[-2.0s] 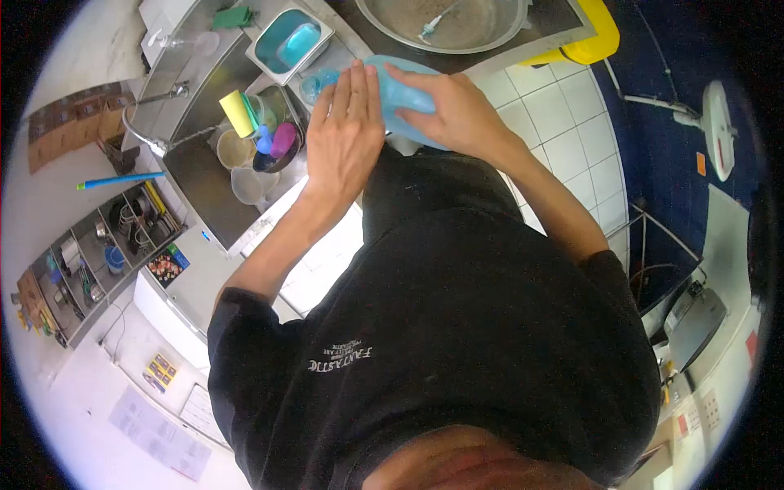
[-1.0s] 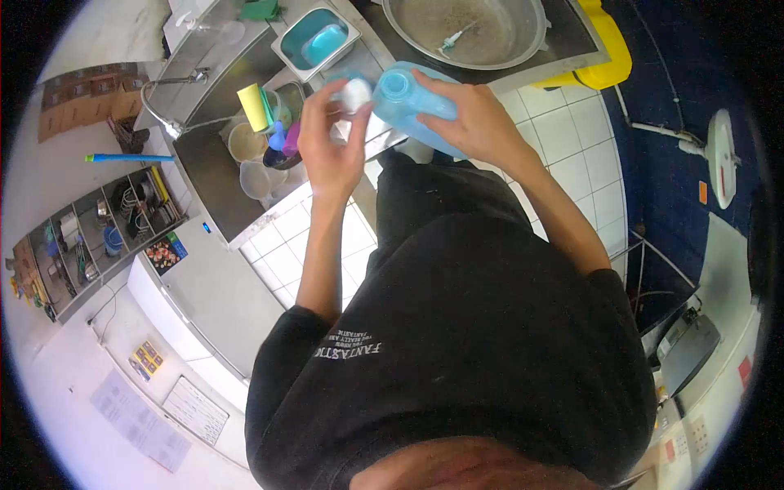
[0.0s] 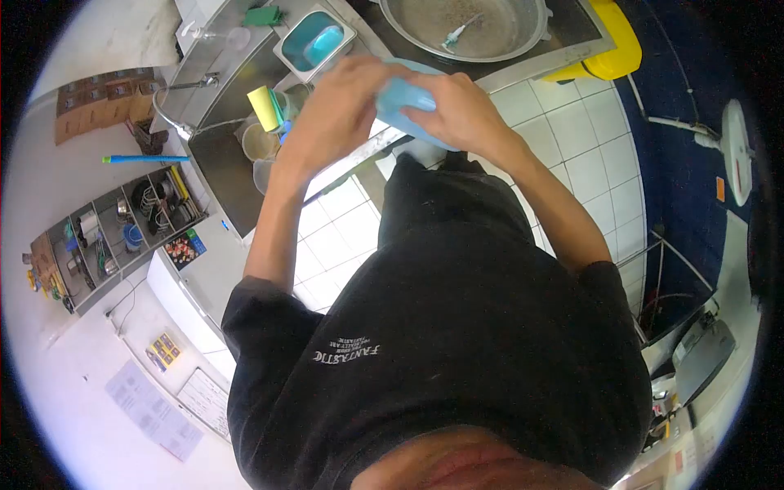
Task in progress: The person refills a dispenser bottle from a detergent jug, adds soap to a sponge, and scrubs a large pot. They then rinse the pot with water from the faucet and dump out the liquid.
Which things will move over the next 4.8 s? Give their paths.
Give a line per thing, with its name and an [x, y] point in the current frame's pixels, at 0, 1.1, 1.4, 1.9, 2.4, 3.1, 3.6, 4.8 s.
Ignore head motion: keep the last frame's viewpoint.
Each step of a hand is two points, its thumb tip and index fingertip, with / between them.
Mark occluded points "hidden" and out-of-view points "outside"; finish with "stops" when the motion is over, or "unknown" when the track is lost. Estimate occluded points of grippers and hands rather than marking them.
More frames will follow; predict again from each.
blue detergent jug: [407, 103] [390, 204] [384, 242] [395, 187] [373, 157] hidden hidden hidden
white jug cap: hidden [371, 171] [370, 212] [387, 173] hidden hidden hidden hidden
clear dispenser bottle with blue soap: [350, 86] [350, 86] [350, 86] [350, 86] [350, 86] [350, 86] [347, 92] [302, 119]
yellow sponge: hidden outside outside hidden hidden hidden hidden [350, 69]
left hand: [374, 104]/[407, 68] [255, 264]/[227, 253] [363, 318]/[353, 313] [447, 345]/[447, 342] [444, 333]/[442, 330] [359, 121]/[311, 103] [371, 85]/[333, 82] [318, 103]/[283, 125]
right hand: [412, 115]/[403, 76] [392, 207]/[385, 164] [386, 237]/[390, 218] [398, 187]/[401, 185] [381, 164]/[387, 153] [404, 155]/[402, 148] outside [363, 73]/[346, 59]

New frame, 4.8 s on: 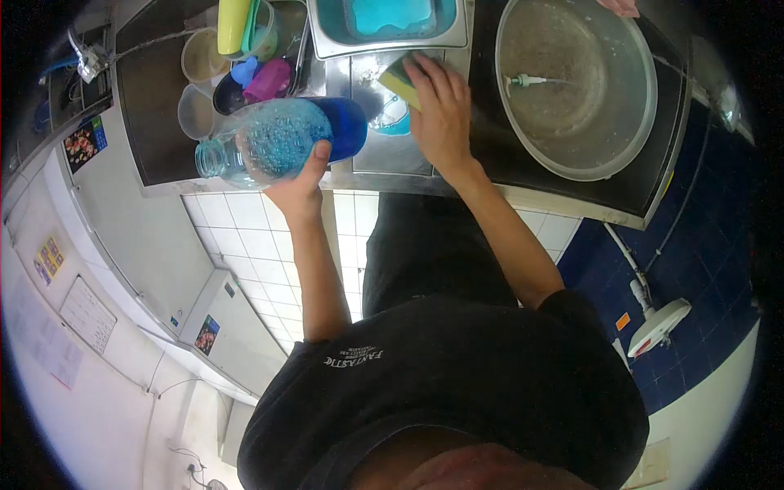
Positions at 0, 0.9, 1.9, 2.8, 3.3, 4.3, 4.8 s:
clear dispenser bottle with blue soap: [282, 140] [284, 145] [370, 101] stops
yellow sponge: [403, 81] [369, 111] [590, 80] [553, 31] [561, 21] [384, 4] [384, 4]
left hand: [326, 141]/[244, 123] [324, 145]/[251, 126] [421, 108]/[340, 73] [524, 161]/[523, 142] [521, 157]/[513, 141] [488, 157]/[437, 151] unknown
right hand: [416, 97]/[411, 63] [375, 147]/[357, 133] [610, 85]/[592, 71] [567, 17]/[561, 20] [579, 2]/[572, 9] outside unknown

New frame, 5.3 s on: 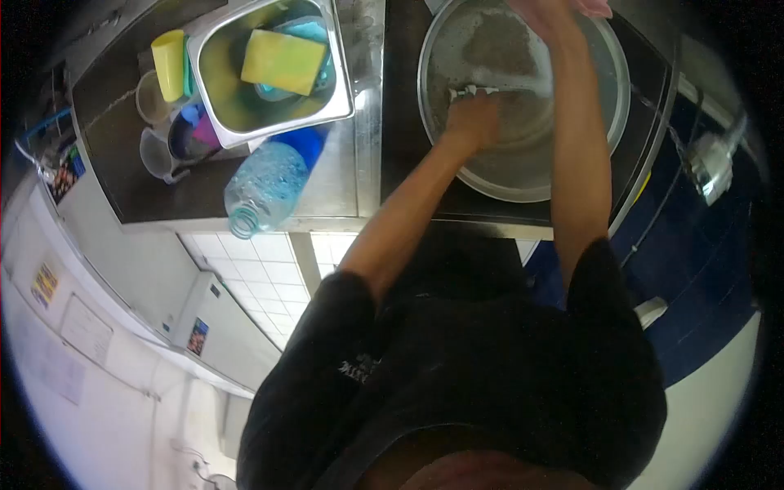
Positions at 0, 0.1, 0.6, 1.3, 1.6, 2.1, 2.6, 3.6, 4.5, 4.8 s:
clear dispenser bottle with blue soap: [272, 180] [272, 180] [272, 180] [272, 180] [272, 180] [272, 184] [272, 179] [265, 189] [262, 204] [274, 209]
white and teal dispenser pump: [472, 91] [487, 88] [489, 97] [570, 113] [637, 144] [207, 237] [241, 213] [258, 201] [215, 262] [221, 291]
green scrubbing pad: hidden [537, 21] [536, 74] [530, 93] [528, 100] [523, 113] stops
left hand: [492, 116]/[490, 94] [486, 108]/[483, 85] [492, 120]/[474, 105] [526, 135]/[517, 114] [518, 177]/[524, 142] [277, 222]/[212, 245] [274, 206]/[215, 215] [287, 198]/[221, 200] [238, 203]/[225, 206] [212, 242]/[246, 231]
right hand: outside outside [528, 88]/[542, 74] [556, 128]/[573, 107] [663, 236]/[681, 130] [218, 319]/[173, 290] [243, 258]/[216, 244] [259, 259]/[241, 228] [279, 236]/[254, 204] [445, 130]/[445, 120]

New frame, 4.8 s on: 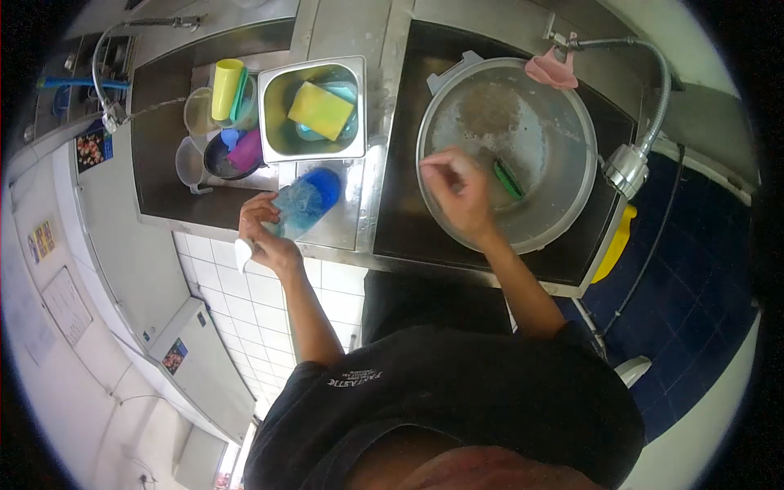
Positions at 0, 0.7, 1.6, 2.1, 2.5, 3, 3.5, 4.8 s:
clear dispenser bottle with blue soap: [300, 205] outside outside outside outside hidden hidden hidden
white and teal dispenser pump: [245, 251] hidden outside outside outside hidden hidden hidden
green scrubbing pad: [507, 179] [487, 166] [492, 174] [495, 179] [448, 116] [432, 185] [450, 207] [467, 209]
large metal pot: [507, 154] [507, 154] [507, 154] [507, 154] [491, 161] [492, 169] [500, 172] [512, 174]
right hand: [425, 170]/[426, 164] [481, 165]/[497, 156] [489, 159]/[512, 141] [497, 149]/[509, 142] [464, 107]/[460, 103] [444, 163]/[446, 151] [456, 204]/[454, 194] [461, 205]/[464, 198]

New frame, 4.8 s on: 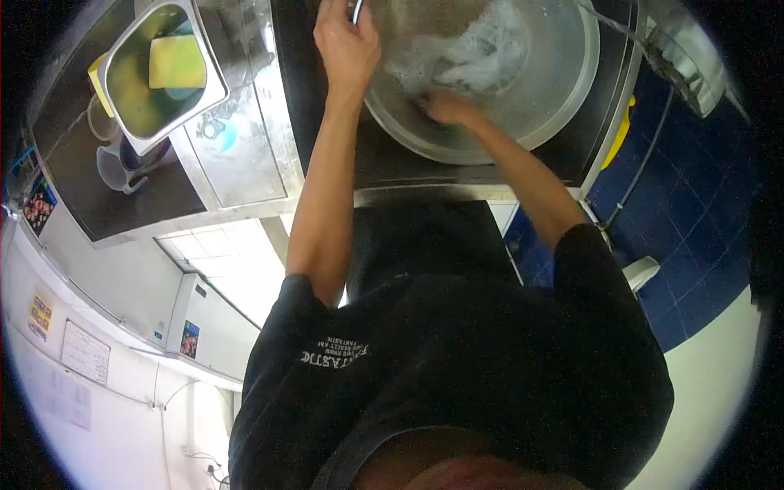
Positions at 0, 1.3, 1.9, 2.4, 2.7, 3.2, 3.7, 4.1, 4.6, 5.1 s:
green scrubbing pad: [426, 105] [482, 115] [436, 127] [527, 55] [538, 49] [557, 38] [553, 13] [548, 42] outside outside
large metal pot: [475, 55] [476, 59] [474, 66] [476, 60] [482, 66] [491, 55] [492, 55] [493, 55] [486, 50] [482, 51]
left hand: [360, 4]/outside [356, 13]/outside [373, 0]/outside [371, 3]/outside outside outside outside outside stops
right hand: [416, 102]/[420, 92] [458, 120]/[463, 109] [430, 115]/[432, 99] [535, 67]/[516, 50] [546, 21]/[536, 3] [564, 38]/[549, 21] [562, 24]/[541, 9] [546, 43]/[546, 30] outside outside

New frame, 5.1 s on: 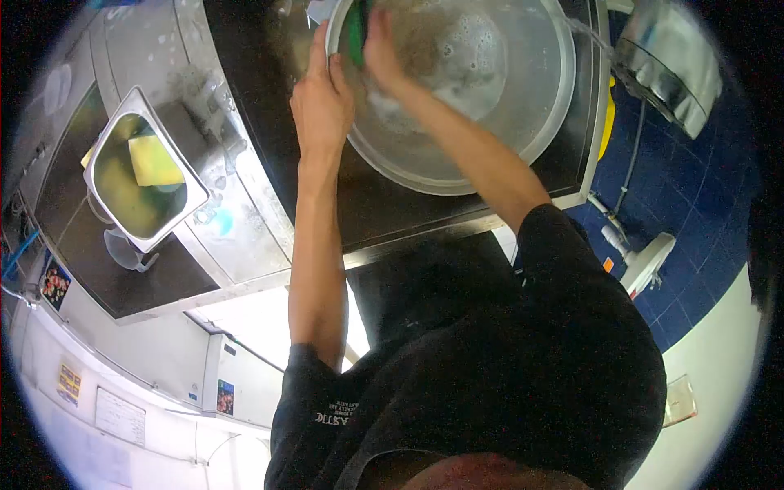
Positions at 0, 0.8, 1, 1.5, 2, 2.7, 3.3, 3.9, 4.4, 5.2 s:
green scrubbing pad: [355, 33] [358, 59] [377, 17] [376, 10] [376, 1] outside [503, 75] [359, 64] [444, 77] [430, 165]
large metal pot: [451, 78] [460, 84] [459, 82] [447, 72] [436, 72] [443, 85] [441, 99] [436, 83] [441, 93] [434, 106]
left hand: [339, 58]/[326, 24] [346, 56]/[331, 33] [345, 62]/[328, 31] [335, 81]/[316, 47] [329, 98]/[305, 68] [337, 126]/[307, 98] [338, 132]/[311, 104] [349, 139]/[307, 105] [346, 133]/[306, 101] [337, 139]/[295, 119]
right hand: [374, 8]/outside [372, 33]/[369, 22] [383, 7]/outside outside outside outside [509, 90]/[490, 71] [363, 81]/[346, 60] [443, 88]/[444, 62] [415, 166]/[414, 151]

